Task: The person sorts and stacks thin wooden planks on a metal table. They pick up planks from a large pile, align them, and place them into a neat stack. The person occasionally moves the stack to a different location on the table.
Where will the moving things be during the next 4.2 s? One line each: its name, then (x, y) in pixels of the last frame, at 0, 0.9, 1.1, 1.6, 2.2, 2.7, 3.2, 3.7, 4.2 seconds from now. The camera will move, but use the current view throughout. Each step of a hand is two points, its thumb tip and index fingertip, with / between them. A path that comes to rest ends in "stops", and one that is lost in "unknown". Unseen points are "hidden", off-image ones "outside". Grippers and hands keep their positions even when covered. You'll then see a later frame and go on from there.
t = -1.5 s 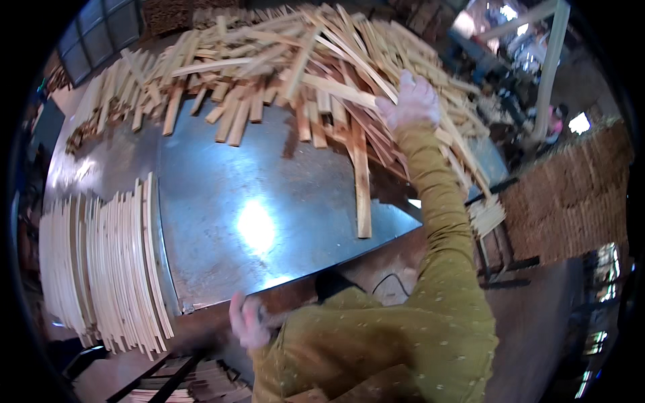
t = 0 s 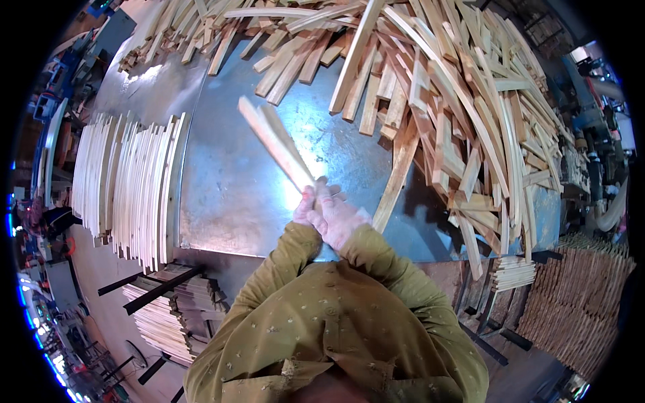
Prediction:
bundle of pale planks: (282, 149) (269, 176) (248, 182) (240, 182) stops
narrow wooden plank: hidden (362, 70) (370, 66) (359, 160) (529, 262) (518, 311) hidden hidden hidden
flat tan plank: hidden hidden hidden hidden hidden hidden hidden (516, 188) (247, 143)
left hand: (307, 191)/(323, 183) (279, 195)/(289, 197) (264, 201)/(253, 195) (265, 188)/(234, 155) (464, 288)/(462, 254) (501, 211)/(526, 197) (481, 154)/(469, 122) (511, 222)/(502, 202) (268, 210)/(248, 205)
right hand: (318, 208)/(324, 188) (338, 110)/(361, 94) (353, 106)/(372, 96) (386, 240)/(391, 224) (425, 299)/(460, 280) (496, 308)/(493, 312) (523, 289)/(522, 280) (497, 191)/(514, 172) (543, 207)/(547, 183)

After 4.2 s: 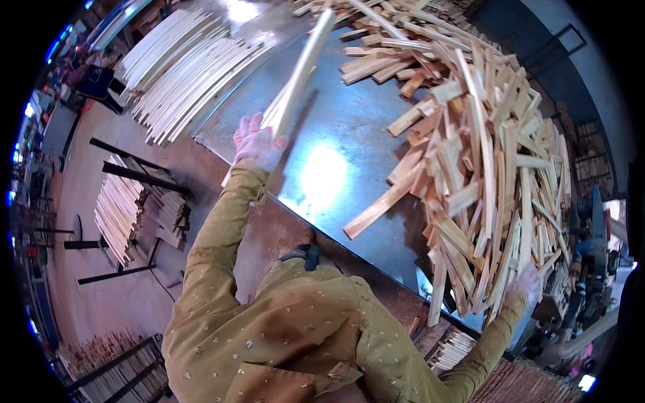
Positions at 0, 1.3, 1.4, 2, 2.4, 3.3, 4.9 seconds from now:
bundle of pale planks: (270, 113) (277, 124) (282, 127) (250, 99) (239, 86) stops
flat tan plank: (298, 81) (270, 126) (272, 128) (203, 103) (180, 96) (107, 206) hidden
left hand: (281, 141)/(267, 130) (260, 139)/(289, 147) (261, 141)/(282, 143) (181, 121)/(197, 129) (175, 116)/(187, 117) (116, 207)/(116, 214) (381, 105)/(391, 118)
right hand: (520, 284)/(533, 264) (304, 170)/(308, 162) (280, 161)/(298, 148) (220, 134)/(248, 130) (197, 114)/(211, 121) (156, 149)/(156, 140) (490, 162)/(500, 156)

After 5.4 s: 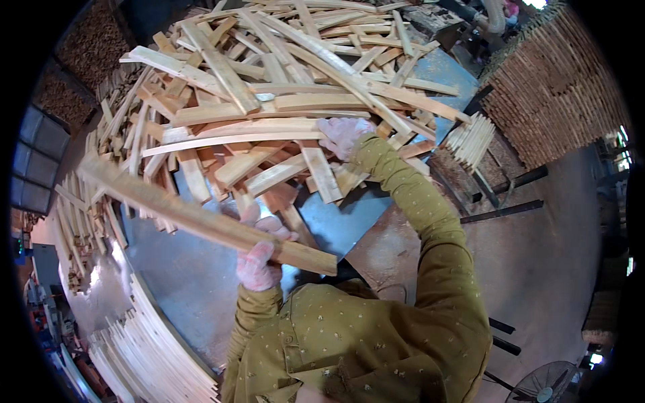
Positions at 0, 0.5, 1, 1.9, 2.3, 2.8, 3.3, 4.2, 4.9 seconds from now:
long brownish plank: (207, 220) (289, 197) (232, 290) (190, 314) (172, 317) (172, 317) (172, 317) (172, 317) (189, 302)
pale knotted plank: (232, 138) (279, 186) (218, 274) (186, 301) (170, 305) (170, 305) (170, 305) (171, 335) (170, 320)
short flat plank: hidden hidden (212, 199) (185, 279) (187, 274) (163, 294) hidden hidden hidden
curved tan plank: hidden hidden (209, 183) (190, 263) (194, 262) (181, 242) (180, 243) (183, 275) (185, 273)
left hand: (261, 247)/(254, 207) (320, 201)/(310, 183) (267, 262)/(252, 250) (202, 306)/(213, 300) (210, 315)/(192, 321) (209, 334)/(199, 325) (100, 292)/(96, 291) (203, 344)/(194, 341) (225, 337)/(211, 335)
right hand: (320, 153)/(316, 129) (362, 120)/(367, 100) (285, 160)/(261, 127) (227, 287)/(222, 294) (231, 293)/(225, 293) (224, 295)/(225, 290) (219, 290)/(217, 282) (226, 302)/(210, 279) (215, 304)/(211, 299)

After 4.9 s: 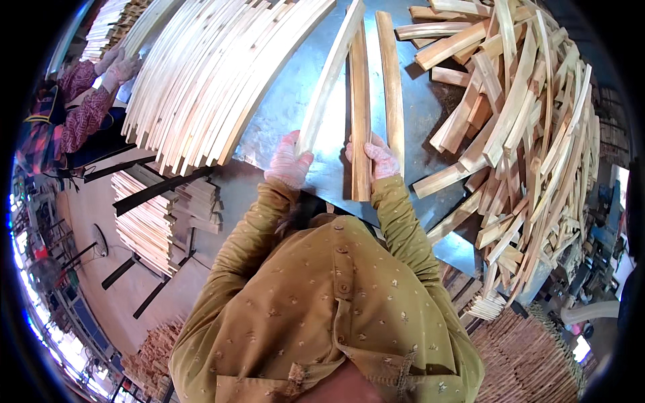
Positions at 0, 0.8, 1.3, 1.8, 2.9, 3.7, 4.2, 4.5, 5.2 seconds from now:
long brownish plank: (360, 109) (339, 71) (283, 1) (360, 94) (347, 123) (304, 60) (255, 58) (269, 91) (283, 113)
pale knotted plank: (326, 83) (317, 76) (317, 76) (317, 76) (317, 76) (317, 76) (316, 89) (328, 97) (301, 93)
curved tan plank: (392, 96) (391, 102) (393, 180) (340, 93) (362, 91) (285, 34) (237, 33) (263, 67) (286, 88)
slim pale plank: hidden hidden hidden (525, 62) (381, 83) outside hidden hidden hidden
pale plank with dark knots: hidden hidden hidden hidden hidden hidden hidden (495, 44) (510, 68)
left hand: (308, 156)/(298, 133) (324, 137)/(319, 118) (252, 106)/(258, 64) (289, 177)/(334, 144) (360, 113)/(366, 99) (323, 98)/(313, 81) (268, 95)/(258, 76) (278, 129)/(263, 105) (293, 110)/(301, 97)
right hand: (367, 145)/(358, 129) (383, 135)/(398, 117) (453, 181)/(436, 163) (488, 103)/(528, 109) (392, 122)/(399, 104) (350, 38)/(370, 5) (318, 94)/(353, 65) (317, 111)/(332, 96) (514, 133)/(530, 122)

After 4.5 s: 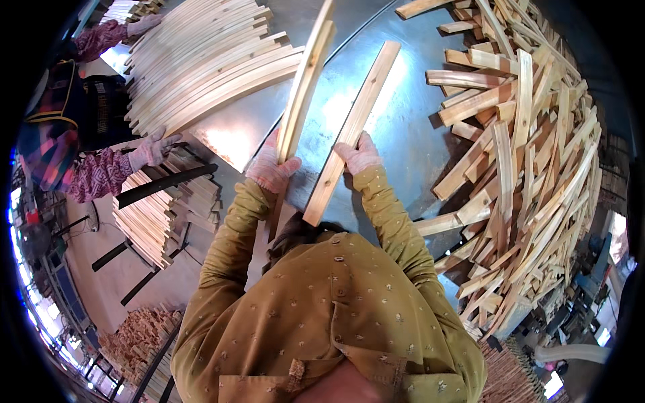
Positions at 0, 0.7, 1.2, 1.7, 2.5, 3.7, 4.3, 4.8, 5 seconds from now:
long brownish plank: (297, 121) (309, 146) (312, 140) (321, 137) (288, 135) (142, 201) hidden hidden hidden
pale knotted plank: (352, 131) (328, 127) (332, 123) (339, 125) (330, 115) hidden (305, 145) (314, 146) (314, 146)
curved tan plank: (295, 96) (317, 122) (320, 116) (327, 113) (281, 104) hidden hidden hidden hidden
pale plank with dark knots: (523, 111) (529, 128) (380, 161) (363, 130) (375, 116) (375, 116) (375, 116) (366, 182) (369, 222)
left hand: (300, 161)/(287, 130) (320, 148)/(325, 129) (325, 160)/(325, 135) (334, 155)/(326, 124) (297, 150)/(287, 127) (145, 204)/(142, 204) (294, 192)/(302, 189) (337, 195)/(362, 166) (351, 227)/(383, 210)
right hand: (339, 145)/(355, 129) (518, 193)/(536, 185) (383, 134)/(366, 139) (377, 140)/(359, 131) (314, 166)/(343, 140) (332, 175)/(343, 172) (332, 192)/(359, 182) (353, 265)/(358, 246) (401, 331)/(421, 319)

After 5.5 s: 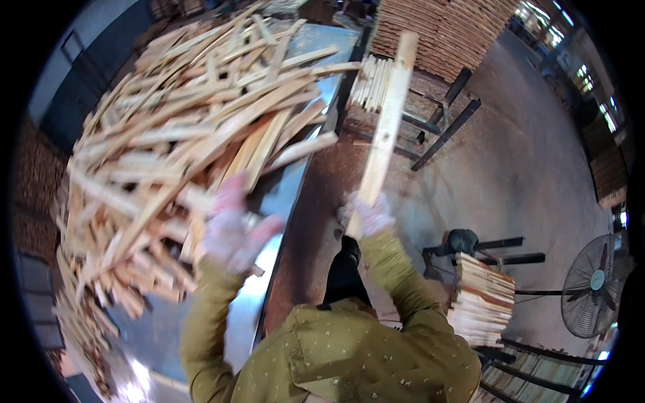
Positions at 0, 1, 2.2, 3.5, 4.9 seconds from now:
pale knotted plank: (161, 379) hidden outside stops
flat knotted plank: hidden hidden (185, 384) outside outside
long curved plank: hidden hidden (64, 195) (162, 360) (141, 342)
left hand: (278, 223)/(242, 174) (207, 161)/(195, 139) (190, 395)/(188, 379) (205, 396)/(194, 399) (126, 346)/(130, 334)
right hand: (358, 196)/(358, 193) (383, 63)/(387, 62) (114, 197)/(103, 174) (196, 373)/(198, 367) (136, 235)/(117, 209)

